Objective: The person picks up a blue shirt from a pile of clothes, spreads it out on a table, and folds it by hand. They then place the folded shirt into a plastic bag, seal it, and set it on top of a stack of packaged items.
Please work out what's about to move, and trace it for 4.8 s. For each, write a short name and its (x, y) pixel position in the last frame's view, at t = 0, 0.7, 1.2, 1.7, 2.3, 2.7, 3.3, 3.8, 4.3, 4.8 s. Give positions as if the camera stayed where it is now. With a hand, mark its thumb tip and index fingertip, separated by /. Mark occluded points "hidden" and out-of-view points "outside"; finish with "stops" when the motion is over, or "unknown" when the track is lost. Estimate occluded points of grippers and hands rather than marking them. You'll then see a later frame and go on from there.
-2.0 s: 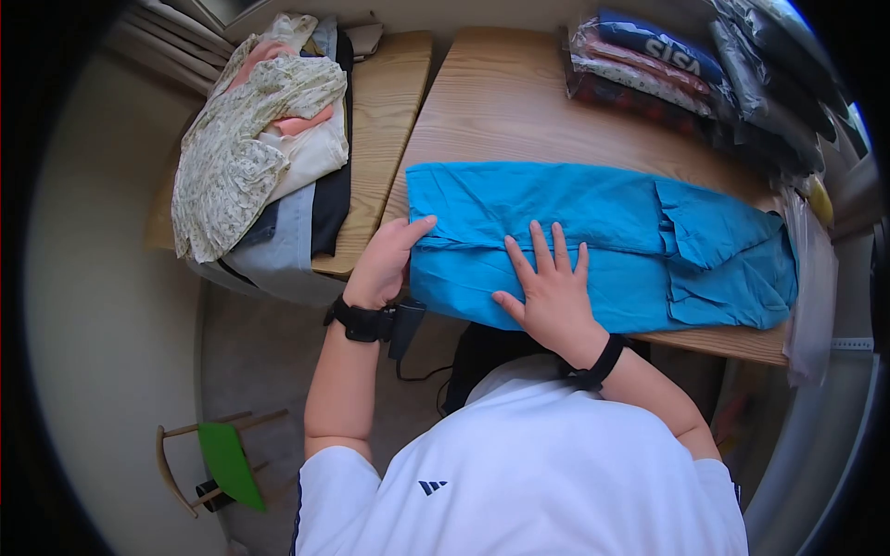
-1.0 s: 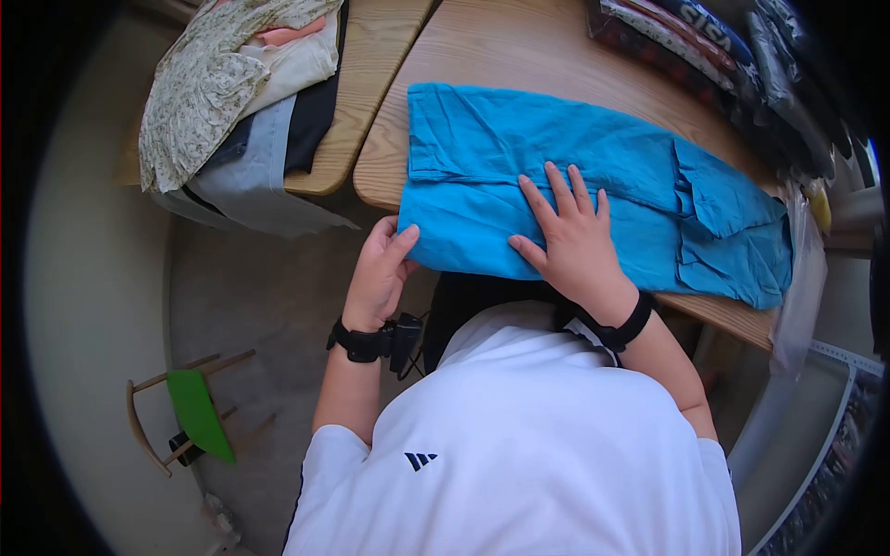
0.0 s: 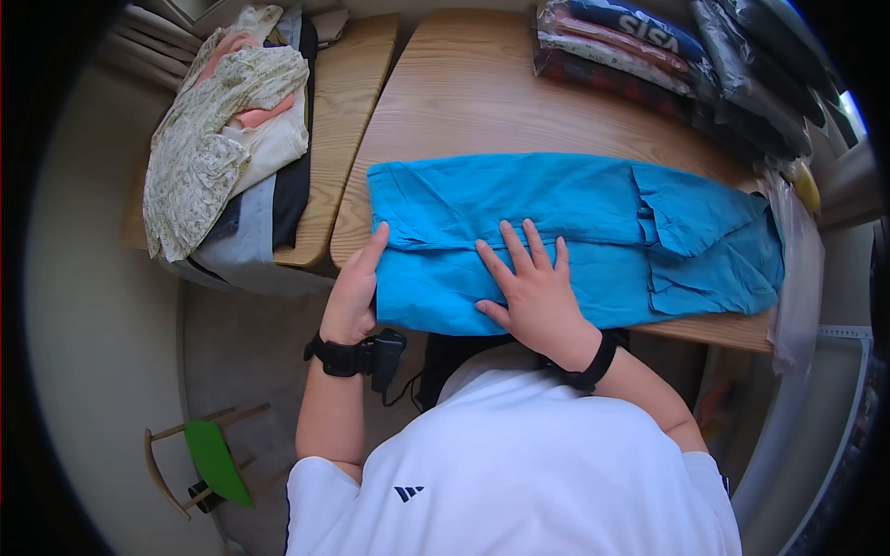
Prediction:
blue button-up shirt: (577, 242) (600, 244) (629, 236) (698, 247) (680, 245) (677, 246) (677, 243) stops
left hand: (384, 226)/(414, 232) (386, 226)/(401, 222) (446, 163)/(464, 159) (705, 163)/(682, 172) (610, 260)/(618, 232) (584, 256)/(592, 227) (569, 255)/(568, 211) (576, 255)/(576, 212) (575, 252)/(567, 206) (561, 226)/(555, 191)
right hand: (485, 303)/(482, 246) (619, 255)/(644, 214) (558, 293)/(566, 243) (715, 229)/(682, 225) (694, 230)/(688, 215) (715, 260)/(710, 248) (690, 199)/(684, 182) (685, 224)/(687, 228) (689, 226)/(696, 217) (681, 202)/(667, 204)

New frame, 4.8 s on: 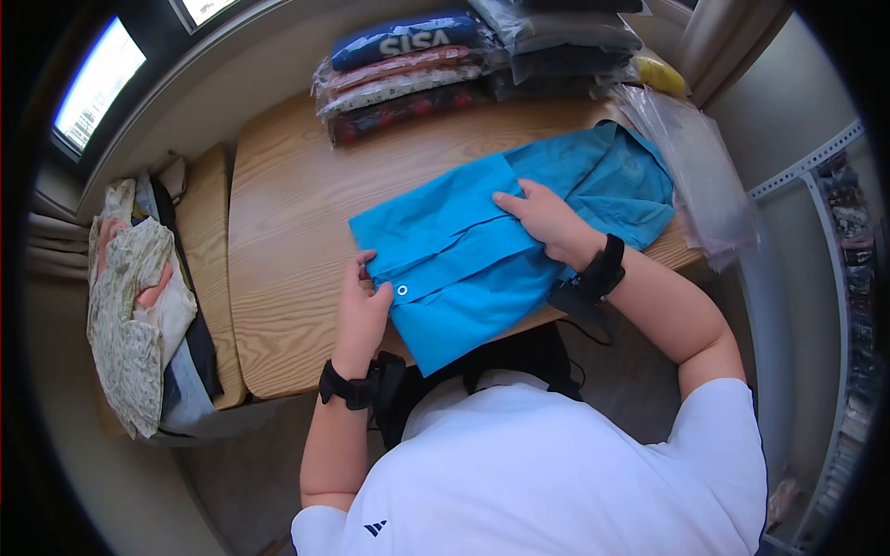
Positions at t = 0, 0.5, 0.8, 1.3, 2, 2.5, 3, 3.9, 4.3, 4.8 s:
blue button-up shirt: (508, 234) (465, 241) (479, 239) (485, 236) (481, 238) (484, 238) (462, 241) (521, 225) (514, 229) (507, 223)
left hand: (390, 284)/(376, 253) (314, 305)/(299, 284) (350, 293)/(330, 263) (372, 291)/(352, 251) unknown
right hand: (495, 192)/(490, 199) (432, 189)/(420, 186) (491, 184)/(484, 185) (481, 203)/(483, 199) (521, 258)/(535, 219) (473, 304)/(469, 256) (449, 318)/(430, 272) (520, 275)/(492, 270) (513, 352)/(512, 345) (578, 290)/(572, 254)

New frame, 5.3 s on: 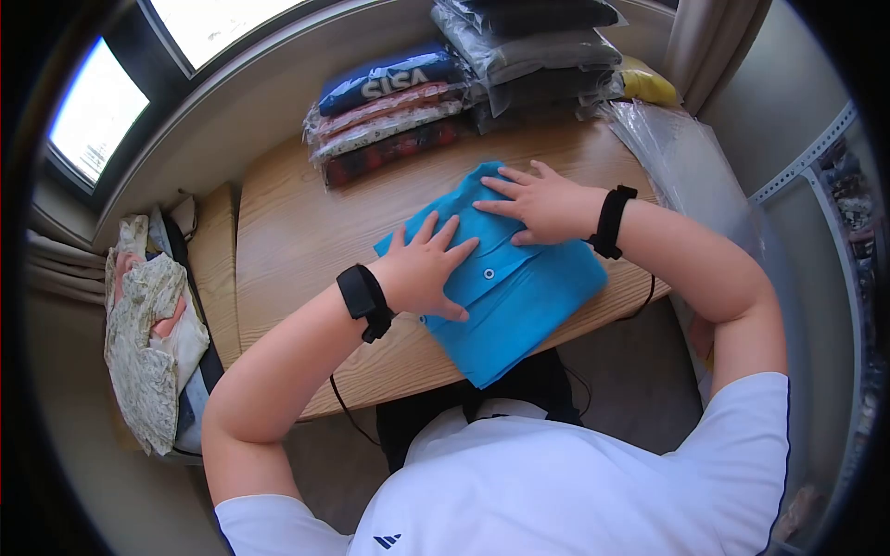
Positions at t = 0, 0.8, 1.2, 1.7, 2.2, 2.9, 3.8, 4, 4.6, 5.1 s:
blue button-up shirt: (491, 271) (489, 267) (498, 256) (451, 276) (433, 290) (458, 256) stops
clear plastic bag: hidden hidden hidden hidden hidden (694, 180) (709, 192) (684, 196) (394, 284) (274, 311)
left hand: (460, 316)/(469, 242) (374, 279)/(395, 284) (450, 241)/(455, 228) (396, 360)/(432, 341) (432, 405)/(432, 349) unknown
right hand: (521, 237)/(483, 201) (534, 327)/(523, 283) (537, 307)/(542, 259) (570, 243)/(558, 228) (504, 323)/(483, 272) (684, 221)/(689, 210) (732, 209)/(723, 208) (708, 218)/(695, 222) (416, 414)/(408, 405) (469, 367)/(460, 361)

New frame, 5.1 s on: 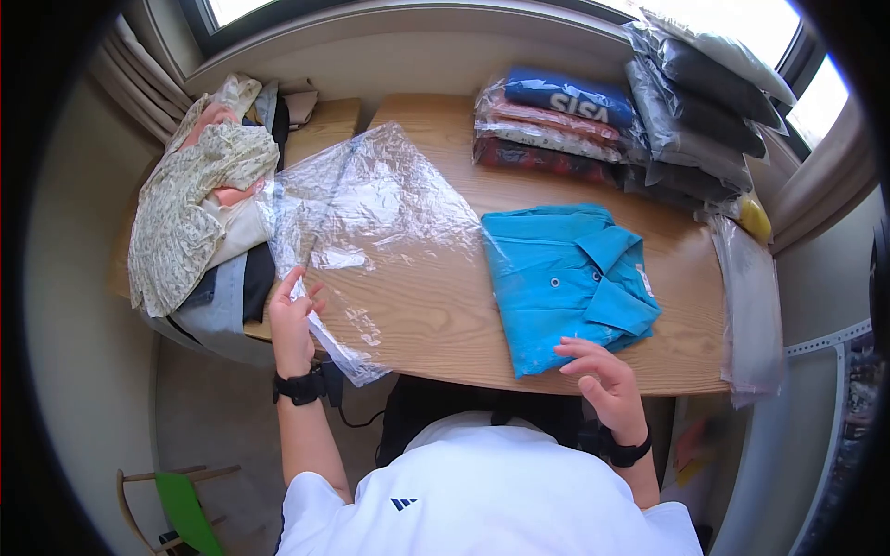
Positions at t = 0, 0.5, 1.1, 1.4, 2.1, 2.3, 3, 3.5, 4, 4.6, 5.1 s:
blue button-up shirt: (567, 284) (567, 284) (571, 281) (576, 311) (579, 346) (589, 353) (569, 376) (578, 275) (561, 284) (474, 344) (472, 282)
clear plastic bag: (369, 243) (378, 253) (378, 253) (378, 253) (378, 253) (378, 253) (378, 253) (380, 247) (373, 249) (393, 238) (382, 227)
left hand: (308, 300)/(300, 269) (316, 311)/(309, 278) (524, 355)/(566, 334) (542, 386)/(566, 363) (560, 325)/(564, 319) (560, 336)/(573, 317) (502, 406)/(538, 366) (375, 377)/(378, 334) (380, 370)/(376, 324) (361, 324)/(371, 263) (420, 332)/(438, 264)
right hand: (576, 383)/(565, 375) (603, 339)/(605, 304) (602, 373)/(612, 324) (614, 365)/(614, 336) (624, 397)/(621, 376) (630, 385)/(633, 370) (619, 362)/(613, 357) (597, 333)/(599, 315) (583, 340)/(583, 322) (517, 371)/(521, 357) (475, 299)/(488, 298)

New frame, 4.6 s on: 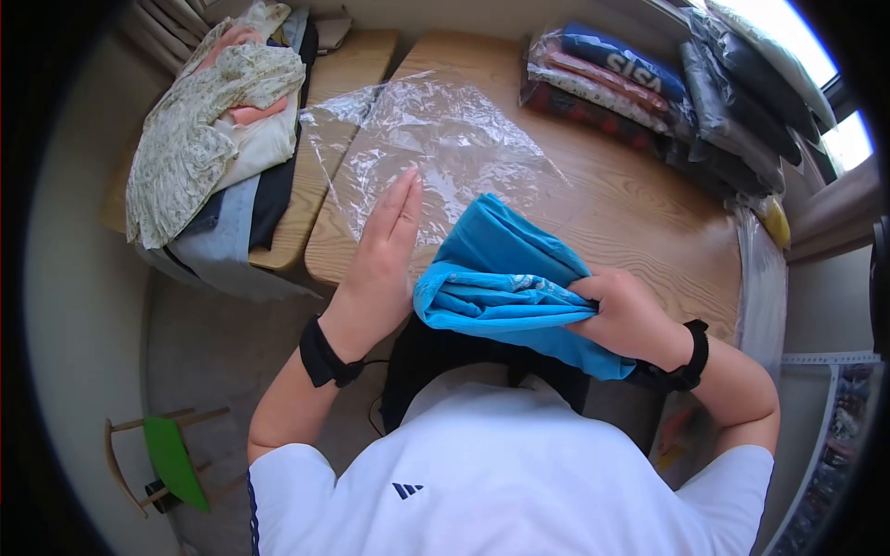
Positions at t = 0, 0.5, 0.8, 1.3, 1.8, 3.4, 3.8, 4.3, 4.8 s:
blue button-up shirt: (508, 289) (514, 224) (485, 167) (465, 193) (468, 200) (453, 183) (464, 216) (462, 213) (489, 222)
clear plastic bag: (431, 167) (422, 152) (442, 156) (442, 174) (449, 199) (455, 206) (475, 224) (469, 224) (468, 234)
left hand: (396, 253)/(423, 182) (469, 265)/(507, 189) (488, 289)/(530, 221) (473, 296)/(519, 240) (435, 328)/(420, 329) (477, 347)/(458, 353) (472, 365)/(444, 359) (418, 95)/(411, 102) (425, 104)/(416, 110)
right hand: (565, 321)/(567, 307) (531, 237)/(542, 238) (503, 189)/(514, 187) (512, 197)/(508, 178) (485, 308)/(451, 255) (497, 220)/(491, 205) (525, 235)/(511, 215) (537, 170)/(518, 172) (561, 209)/(552, 193)

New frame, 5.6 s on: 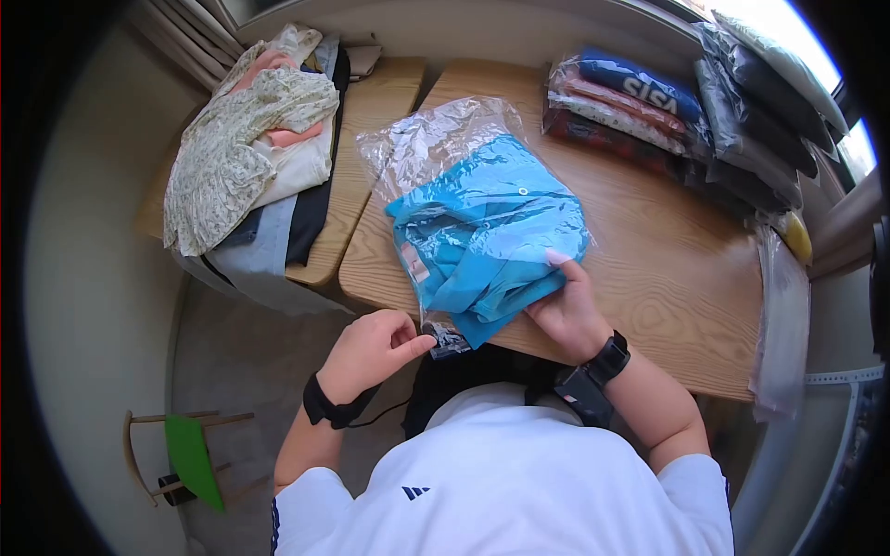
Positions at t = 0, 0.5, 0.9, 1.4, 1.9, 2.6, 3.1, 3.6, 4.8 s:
blue button-up shirt: (489, 234) (425, 195) (395, 184) (397, 192) (388, 197) (385, 199) (393, 204) (426, 173) (545, 240)
clear plastic bag: (473, 215) (430, 213) (412, 217) (418, 228) (409, 232) (403, 232) (417, 241) (416, 200) (541, 283)
left hand: (429, 337)/(408, 338) (422, 347)/(417, 348) (412, 358)/(408, 361) (410, 367)/(405, 370) (424, 372)/(421, 375) (418, 378)/(415, 381) (365, 311)/(389, 332) (257, 192)/(279, 198) (428, 319)/(446, 277)
right hand: (548, 249)/(524, 241) (444, 261)/(440, 235) (414, 199)/(410, 196) (454, 210)/(472, 182) (400, 252)/(397, 244) (411, 277)/(379, 244) (544, 208)/(543, 205) (596, 126)/(574, 142) (650, 344)/(651, 301)

